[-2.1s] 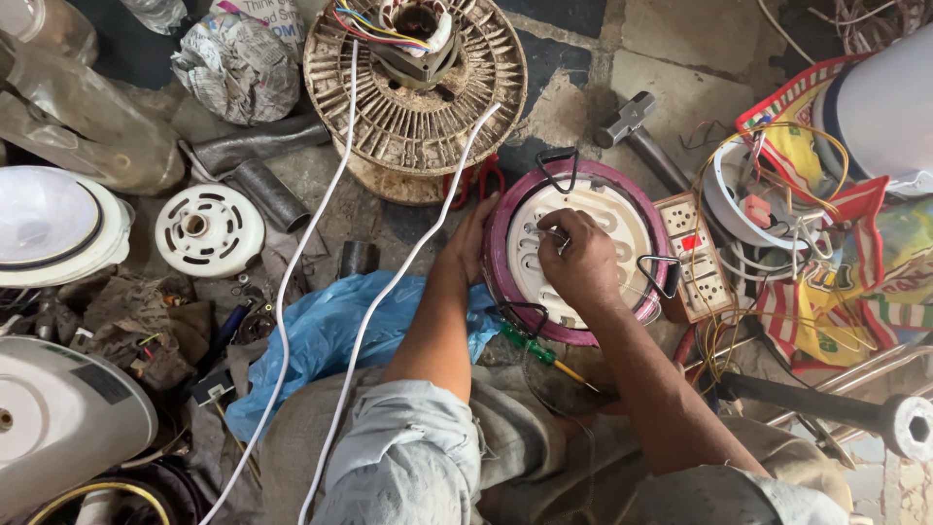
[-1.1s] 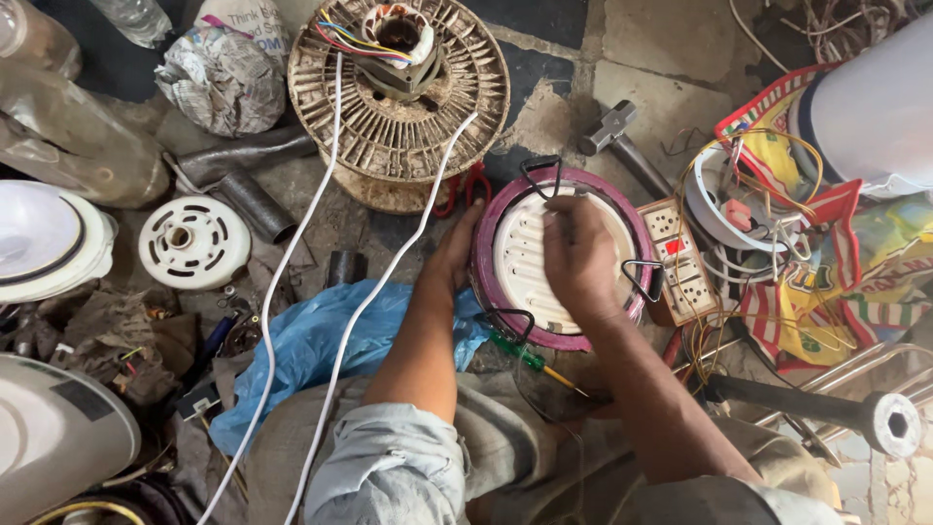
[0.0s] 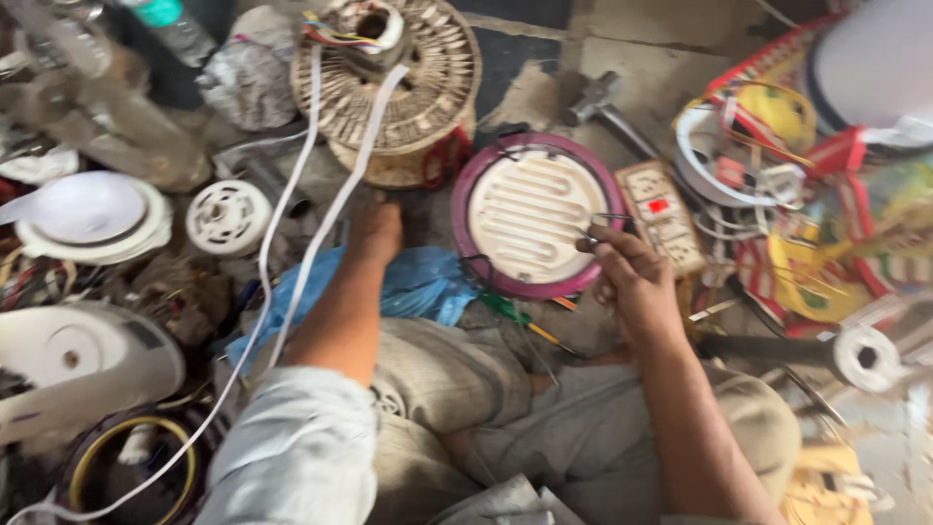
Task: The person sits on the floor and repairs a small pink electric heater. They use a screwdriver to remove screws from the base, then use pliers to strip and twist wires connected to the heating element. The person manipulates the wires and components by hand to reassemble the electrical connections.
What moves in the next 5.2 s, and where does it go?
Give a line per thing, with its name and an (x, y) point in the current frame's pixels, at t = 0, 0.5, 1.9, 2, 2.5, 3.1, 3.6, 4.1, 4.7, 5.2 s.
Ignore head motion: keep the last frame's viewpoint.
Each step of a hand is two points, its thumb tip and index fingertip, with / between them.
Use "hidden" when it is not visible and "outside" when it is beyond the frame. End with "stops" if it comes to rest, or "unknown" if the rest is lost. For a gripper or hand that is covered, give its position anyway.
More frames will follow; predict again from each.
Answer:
small metal terminal bolt: (590, 238) (634, 309) (612, 347) (613, 348) (601, 338) (609, 355) (608, 331) (582, 310) (574, 309) (573, 306)
thin old wire piece: (545, 365) hidden hidden hidden hidden hidden hidden (539, 385) stops
left hand: (387, 225)/(392, 216) (620, 315)/(620, 293) (596, 353)/(587, 361) (599, 360)/(591, 358) (617, 375)/(622, 357) (598, 372)/(595, 355) (598, 345)/(597, 326) (571, 312)/(579, 301) stops
right hand: (601, 249)/(592, 236) (651, 315)/(645, 297) (629, 356)/(625, 319) (624, 353)/(624, 323) (619, 359)/(619, 350) (610, 363)/(615, 347) (616, 343)/(628, 339) (601, 314)/(612, 284) (591, 305)/(595, 272) (593, 306)/(593, 274)

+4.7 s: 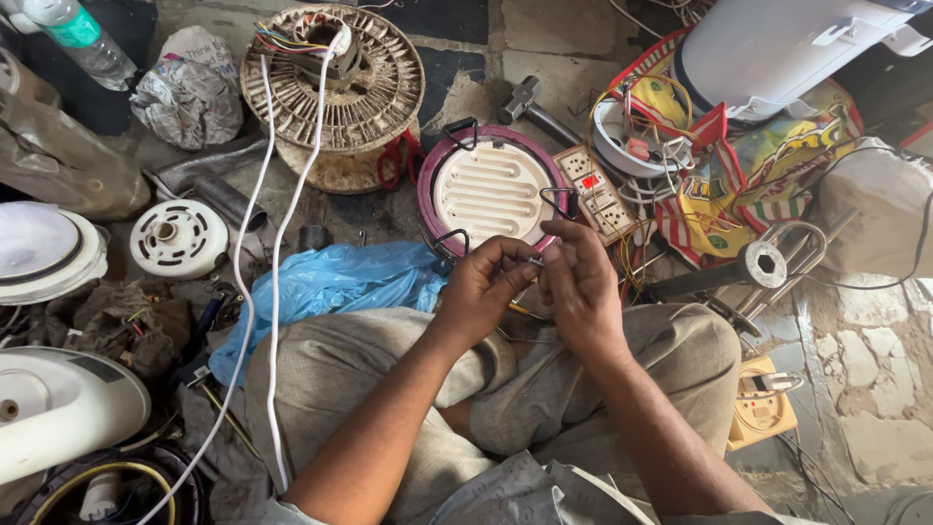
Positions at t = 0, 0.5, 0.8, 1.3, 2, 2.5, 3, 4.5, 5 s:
small black and orange box: hidden hidden hidden hidden hidden hidden (537, 271) (553, 284) (540, 273)
thin old wire piece: (513, 335) (515, 335) (520, 339) (526, 318) (510, 307) (501, 300) hidden hidden hidden
left hand: (531, 269)/(535, 257) (535, 271)/(536, 254) (532, 271)/(532, 251) (531, 268)/(529, 255) (508, 248)/(508, 263) (483, 234)/(491, 259) (392, 208)/(393, 197) (500, 272)/(508, 243) (543, 310)/(533, 244)
right hand: (550, 250)/(548, 226) (552, 252)/(546, 229) (543, 259)/(533, 256) (543, 260)/(538, 266) (519, 267)/(520, 267) (532, 265)/(533, 264) (789, 285)/(804, 275) (540, 315)/(566, 280) (561, 283)/(557, 256)

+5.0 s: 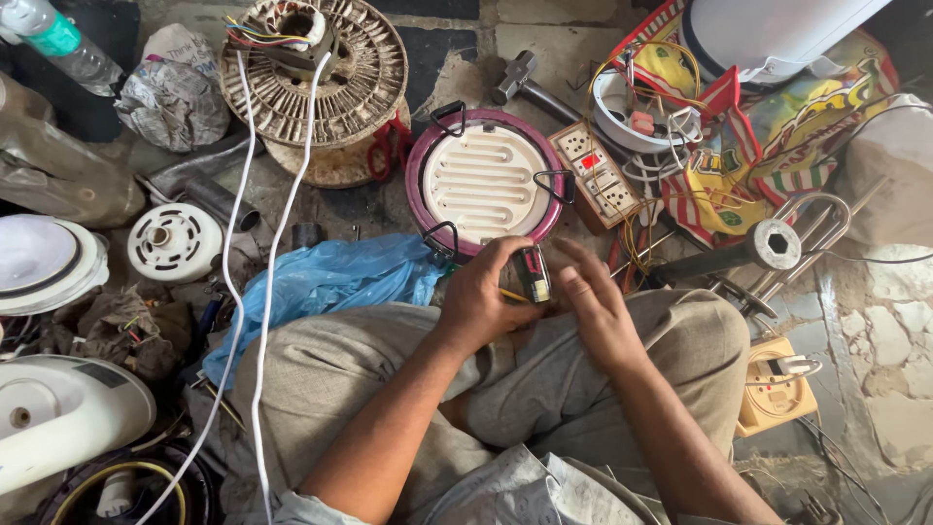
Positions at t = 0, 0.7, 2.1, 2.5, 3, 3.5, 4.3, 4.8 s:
small black and orange box: (534, 273) (529, 270) (531, 279) (533, 282) (515, 280) stops
silver heating coil: hidden hidden hidden hidden (652, 255) (579, 218) (451, 188) (490, 215)
left hand: (544, 307)/(529, 240) (536, 301)/(538, 241) (534, 294)/(533, 238) (532, 308)/(530, 238) (530, 326)/(515, 261) (570, 178)/(556, 155) (465, 122)/(463, 101) (433, 91)/(442, 130)
right hand: (561, 279)/(558, 249) (543, 293)/(563, 275) (544, 289)/(555, 274) (565, 285)/(548, 269) (652, 247)/(626, 256) (595, 166)/(619, 133) (517, 122)/(517, 113) (510, 351)/(503, 341)

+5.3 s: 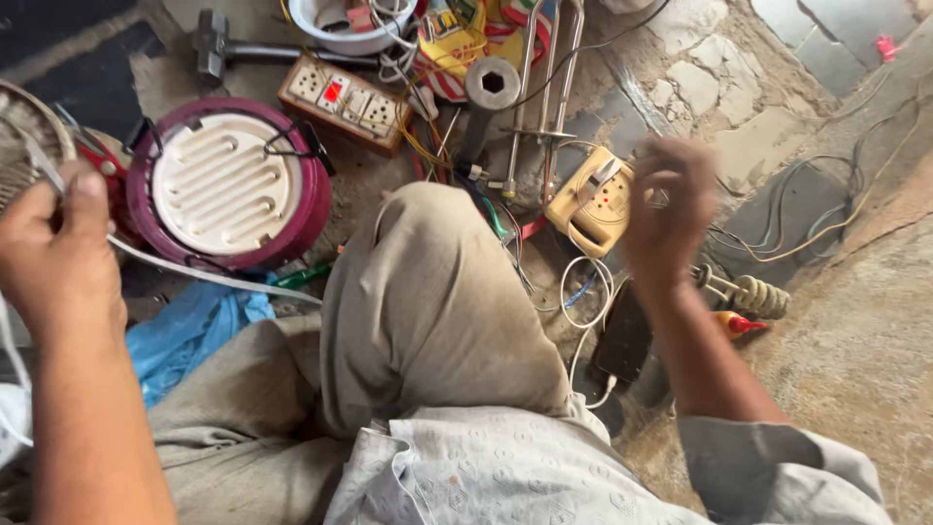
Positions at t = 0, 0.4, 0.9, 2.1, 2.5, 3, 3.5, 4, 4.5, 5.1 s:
green-handled long-nose pliers: (488, 216) (488, 216) (488, 216) (488, 216) (488, 216) (484, 212) (480, 208) (475, 203) (511, 228) (327, 224)
silver heating coil: (189, 271) (185, 286) (222, 311) (234, 324) (227, 314) (235, 325) (239, 325) (240, 333) (224, 315) (169, 324)
left hand: (87, 182)/(90, 169) (52, 251)/(74, 235) (129, 254)/(135, 250) (179, 260)/(183, 249) (177, 256)/(180, 246) (194, 267)/(198, 255) (162, 278)/(200, 269) (159, 259)/(186, 241) (156, 212)/(156, 204) (135, 221)/(126, 213)
right hand: (634, 182)/(634, 173) (507, 268)/(494, 249) (485, 279)/(470, 243) (506, 284)/(492, 248) (523, 305)/(507, 277) (477, 224)/(477, 223) (494, 215)/(495, 210) (495, 296)/(456, 289) (469, 307)/(506, 247) (328, 285)/(307, 259)

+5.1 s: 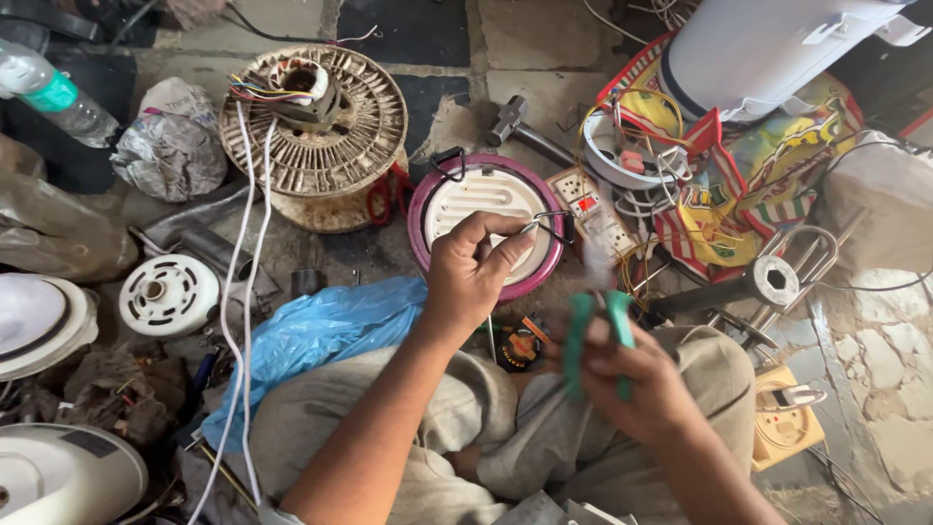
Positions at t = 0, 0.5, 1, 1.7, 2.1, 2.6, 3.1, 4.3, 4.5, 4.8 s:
green-handled long-nose pliers: (599, 303) (557, 277) (563, 278) (589, 281) (606, 320) (612, 311) (621, 313) (610, 337) (605, 339) (588, 340)
silver heating coil: (490, 324) (487, 330) (486, 332) (481, 346) (479, 326) (477, 333) (478, 332) (484, 345) hidden hidden
left hand: (527, 237)/(522, 227) (532, 258)/(527, 248) (536, 264)/(533, 253) (536, 260)/(536, 252) (517, 245)/(518, 235) (509, 249)/(522, 228) (495, 247)/(524, 237) (540, 266)/(539, 254) (542, 268)/(544, 258) (544, 267)/(548, 259)
right hand: (610, 363)/(597, 330) (560, 348)/(534, 304) (563, 332)/(553, 315) (571, 335)/(578, 317) (614, 372)/(603, 364) (640, 363)/(620, 327) (646, 362)/(626, 324) (630, 388)/(623, 387) (618, 390)/(616, 390) (591, 388)/(593, 392)

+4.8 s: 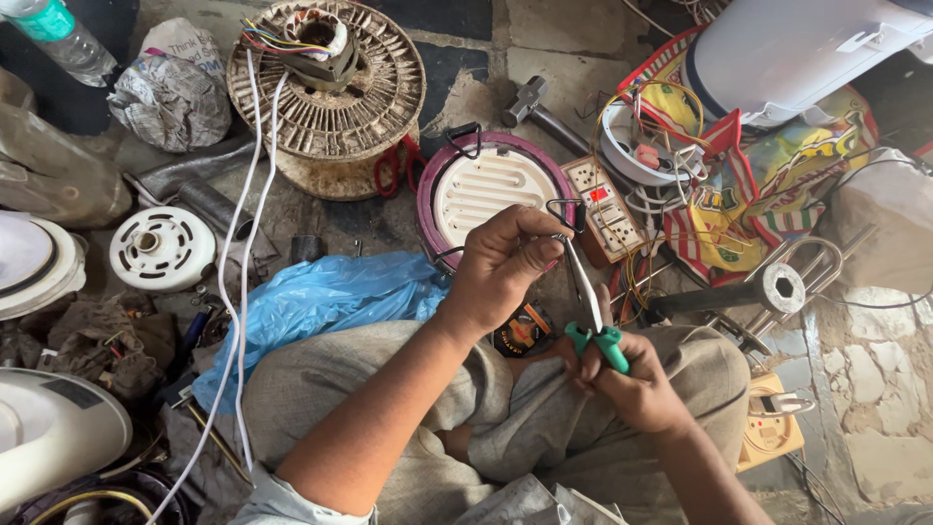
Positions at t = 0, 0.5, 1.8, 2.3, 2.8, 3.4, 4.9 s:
green-handled long-nose pliers: (592, 325) (573, 322) (594, 358) (616, 322) (592, 333) (589, 333) (674, 366)
silver heating coil: hidden hidden hidden (467, 335) (478, 341) (471, 327) (499, 352)
left hand: (560, 246)/(564, 239) (551, 241)/(558, 233) (568, 255)/(572, 252) (531, 229)/(523, 210) (535, 211)/(533, 193) (544, 238)/(545, 218) (603, 294)/(598, 278)
right hand: (589, 373)/(591, 377) (565, 368)/(562, 366) (603, 421)/(606, 423) (620, 381)/(599, 357) (600, 397)/(584, 383) (613, 403)/(589, 389) (712, 434)/(709, 428)

